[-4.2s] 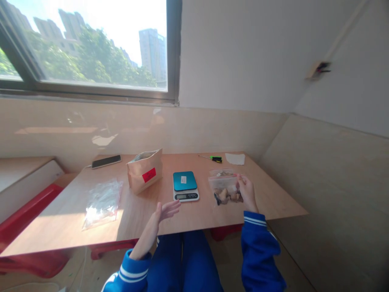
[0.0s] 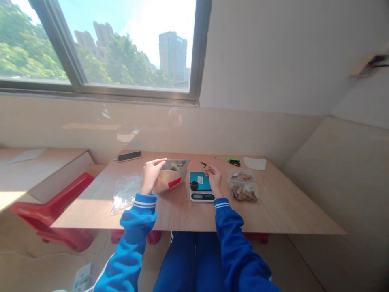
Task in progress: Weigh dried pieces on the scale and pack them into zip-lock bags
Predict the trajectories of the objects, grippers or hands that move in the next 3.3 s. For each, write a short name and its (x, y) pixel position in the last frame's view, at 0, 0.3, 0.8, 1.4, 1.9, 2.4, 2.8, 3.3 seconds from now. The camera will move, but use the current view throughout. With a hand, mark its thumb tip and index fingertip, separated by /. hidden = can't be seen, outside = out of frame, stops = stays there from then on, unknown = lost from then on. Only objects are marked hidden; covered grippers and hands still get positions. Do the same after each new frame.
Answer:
brown paper pouch with red label: (171, 176) (172, 176) (172, 176) (172, 176) (172, 184) (174, 185) (174, 185) (171, 183)
handful of brown and dark dried pieces: (206, 170) (203, 180) stops
tan dried slice: hidden (166, 218) (168, 220) (206, 181) (207, 184) stops
left hand: (165, 162)/(166, 161) (165, 162)/(167, 160) (165, 164)/(167, 162) (165, 166)/(167, 163) (172, 183)/(173, 178) (175, 192)/(175, 185) (172, 191)/(172, 184) (160, 180)/(161, 177)
right hand: (208, 168)/(206, 167) (210, 180)/(205, 174) (169, 218)/(163, 217) (207, 177)/(204, 173) (174, 184)/(171, 185) unknown

